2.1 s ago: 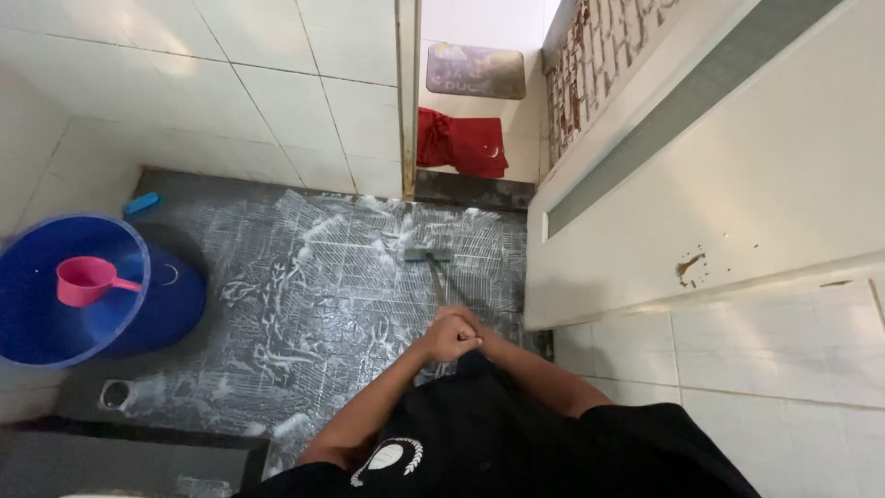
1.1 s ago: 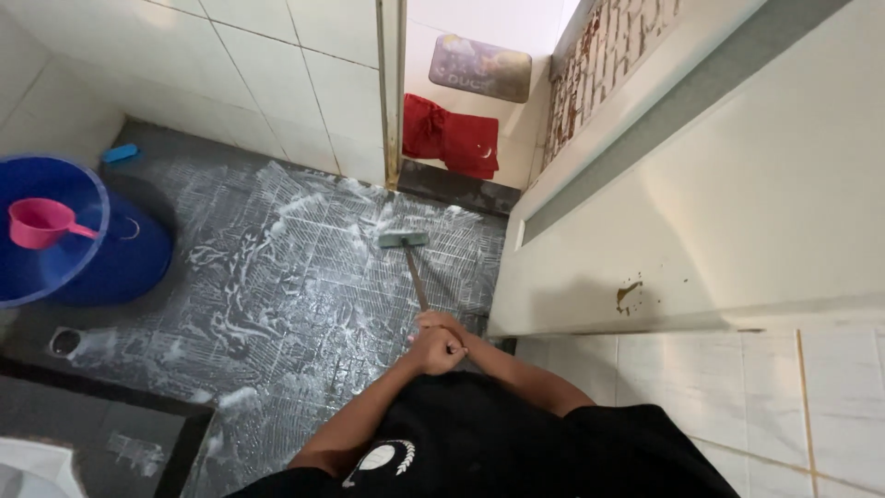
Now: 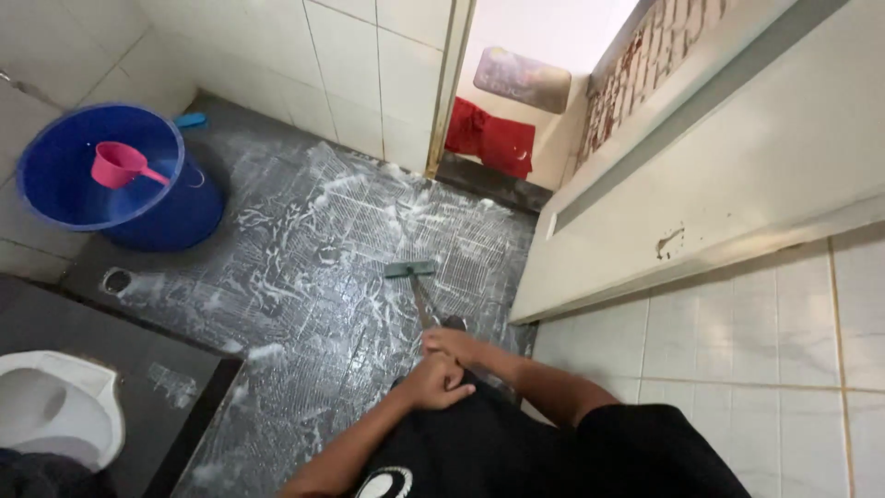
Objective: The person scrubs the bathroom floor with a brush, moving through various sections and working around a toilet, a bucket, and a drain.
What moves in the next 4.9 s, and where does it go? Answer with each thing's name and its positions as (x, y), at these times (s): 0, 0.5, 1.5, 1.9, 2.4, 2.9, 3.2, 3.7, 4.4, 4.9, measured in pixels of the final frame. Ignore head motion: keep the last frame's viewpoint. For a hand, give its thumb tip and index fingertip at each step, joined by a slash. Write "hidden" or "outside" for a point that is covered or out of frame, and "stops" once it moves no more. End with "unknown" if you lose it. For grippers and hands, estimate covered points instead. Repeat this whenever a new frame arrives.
long-handled green floor brush: (419, 300) (424, 303) (436, 233) (433, 225) (393, 194) (410, 202) (374, 168) (419, 175) (414, 135) (384, 126)
left hand: (470, 391)/(445, 389) (436, 354)/(444, 335) (480, 279)/(479, 266) (467, 244)/(465, 238) (438, 240)/(434, 238) (471, 237)/(465, 241) (426, 208)/(426, 207) (480, 209)/(476, 212) (459, 161)/(453, 142) (429, 149)/(427, 133)
right hand: (430, 359)/(422, 351) (443, 330)/(436, 323) (483, 282)/(480, 286) (471, 268)/(475, 263) (448, 247)/(444, 240) (484, 230)/(477, 229) (442, 215)/(438, 214) (493, 205)/(487, 200) (476, 149)/(471, 150) (439, 149)/(436, 149)

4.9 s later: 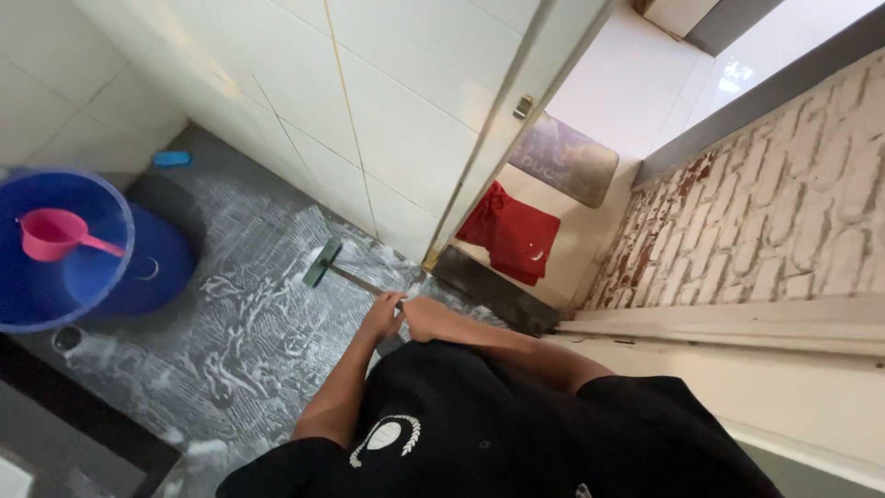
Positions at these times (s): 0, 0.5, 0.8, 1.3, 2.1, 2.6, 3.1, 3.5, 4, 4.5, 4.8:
long-handled green floor brush: (357, 281) (332, 269) (356, 282) (394, 309) (367, 284) (339, 266) (363, 282) (394, 318) (386, 312) (328, 279) (324, 274)
left hand: (408, 312)/(409, 290) (378, 299)/(388, 283) (398, 320)/(395, 289) (434, 335)/(428, 317) (409, 320)/(397, 301) (375, 298)/(369, 282) (418, 312)/(403, 302) (445, 336)/(434, 326) (447, 333)/(439, 332) (392, 305)/(390, 306) (382, 303)/(384, 295)
right hand: (415, 328)/(413, 321) (407, 328)/(408, 323) (418, 327)/(418, 324) (445, 365)/(444, 355) (418, 343)/(414, 337) (379, 323)/(386, 319) (420, 348)/(420, 341) (462, 376)/(460, 370) (450, 367)/(439, 346) (393, 335)/(391, 322) (384, 325)/(383, 317)

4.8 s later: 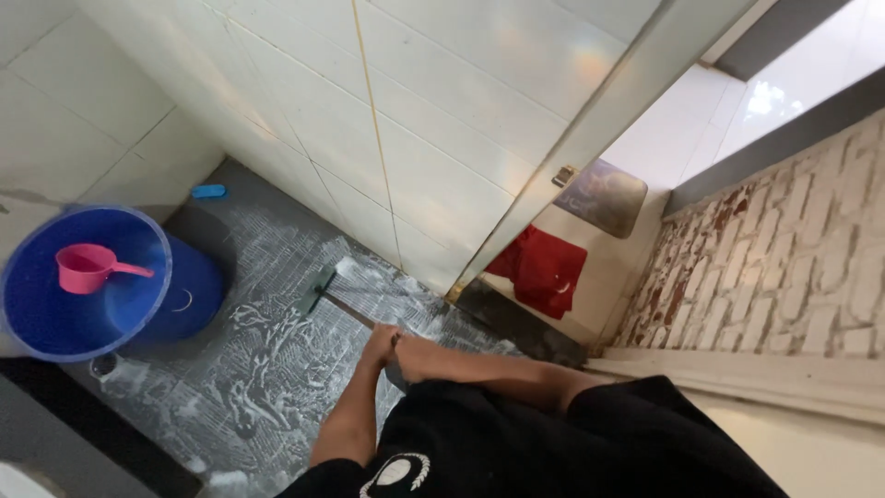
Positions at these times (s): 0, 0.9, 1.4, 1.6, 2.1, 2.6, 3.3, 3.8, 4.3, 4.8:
long-handled green floor brush: (351, 311) (284, 282) (267, 283) (253, 256) (218, 262) (182, 247) (177, 267) (208, 282) (205, 278) (225, 311)
left hand: (408, 341)/(410, 333) (360, 318)/(357, 312) (342, 329)/(337, 326) (324, 311)/(320, 307) (278, 314)/(270, 317) (214, 317)/(214, 313) (204, 341)/(197, 339) (225, 352)/(220, 349) (189, 356)/(185, 347) (175, 375)/(179, 372)
right hand: (410, 365)/(409, 356) (361, 337)/(356, 322) (324, 354)/(320, 319) (305, 327)/(300, 295) (253, 323)/(248, 331) (201, 321)/(197, 327) (177, 354)/(169, 360) (192, 362)/(183, 371) (147, 359)/(133, 369) (137, 376)/(117, 390)

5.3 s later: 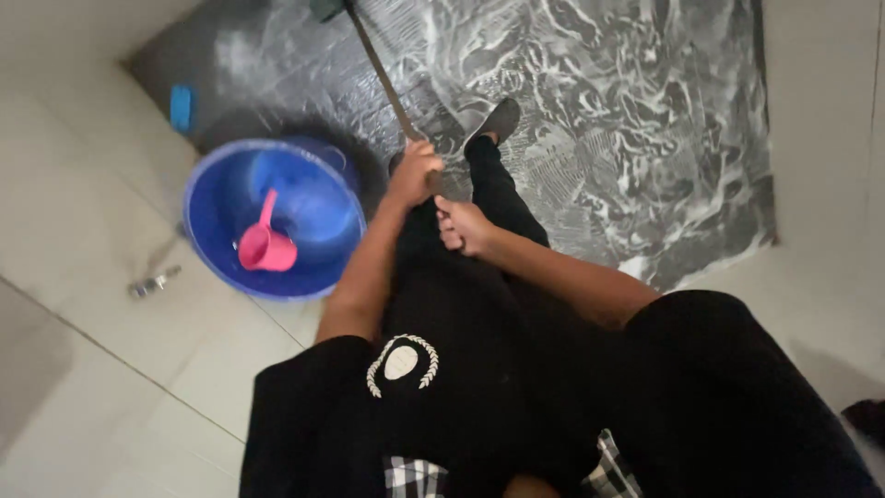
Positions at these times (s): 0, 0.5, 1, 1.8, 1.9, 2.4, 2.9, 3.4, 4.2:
long-handled green floor brush: (383, 80) (474, 47) (545, 19) outside outside outside outside outside outside
left hand: (436, 173)/(438, 170) (481, 137)/(469, 115) (532, 109)/(515, 86) outside outside outside outside outside outside
right hand: (439, 196)/(444, 215) (476, 172)/(472, 188) (517, 129)/(515, 143) outside outside outside outside outside outside

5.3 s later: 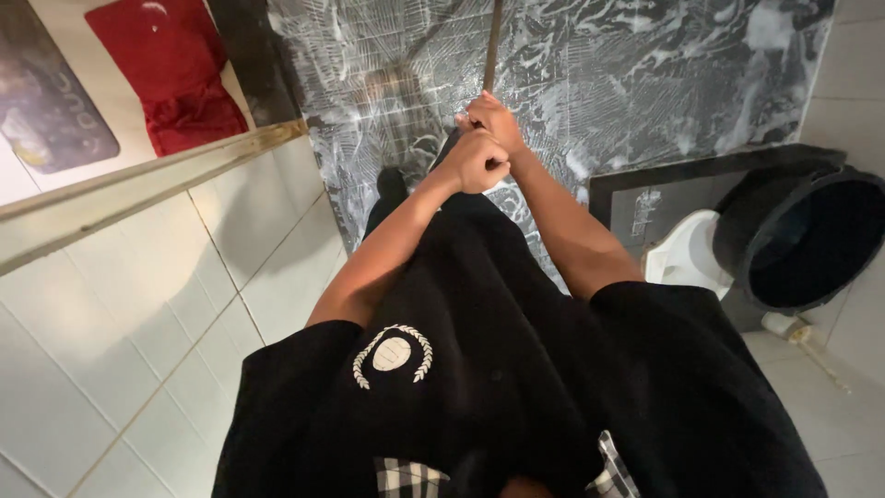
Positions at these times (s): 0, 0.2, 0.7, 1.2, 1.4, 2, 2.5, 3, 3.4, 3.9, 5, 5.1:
long-handled green floor brush: (492, 48) (479, 57) (440, 89) (426, 124) (437, 112) (445, 129) (539, 97) (552, 109) (602, 39) outside outside outside
left hand: (504, 166)/(485, 168) (492, 168)/(472, 171) (440, 227)/(425, 228) (425, 280)/(403, 273) (428, 258)/(405, 253) (438, 269)/(412, 261) (519, 214)/(501, 212) (526, 248)/(504, 242) (590, 157)/(570, 153) (674, 40)/(650, 35) (731, 24)/(722, 9) outside
right hand: (456, 119)/(476, 123) (445, 122)/(467, 125) (410, 180)/(422, 180) (405, 229)/(411, 221) (397, 202)/(414, 201) (402, 218)/(409, 213) (483, 171)/(491, 169) (487, 194)/(497, 194) (549, 88)/(557, 96) outside (663, 10)/outside outside

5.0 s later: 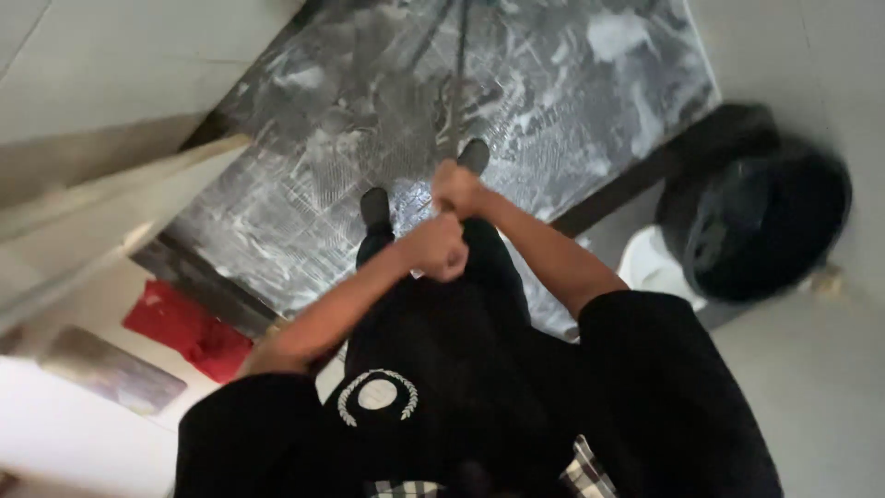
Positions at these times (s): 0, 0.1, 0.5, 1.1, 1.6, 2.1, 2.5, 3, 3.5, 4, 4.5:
long-handled green floor brush: (458, 90) (477, 57) (473, 94) outside outside outside outside outside (333, 86) (369, 65) (365, 110)
left hand: (463, 264)/(448, 262) (478, 219)/(464, 219) (500, 263)/(482, 263) (479, 147)/(458, 145) (547, 4)/outside (599, 18)/(585, 18) (631, 37)/(618, 42) (582, 63)/(570, 76) (439, 149)/(433, 174) (515, 133)/(491, 151) (493, 153)/(480, 167)
right hand: (444, 209)/(443, 202) (450, 176)/(451, 171) (458, 211)/(464, 203) (446, 102)/(455, 96) outside outside (516, 24)/(551, 9) (477, 71)/(488, 60) (381, 158)/(389, 147) (431, 124)/(439, 117) (425, 161)/(435, 134)

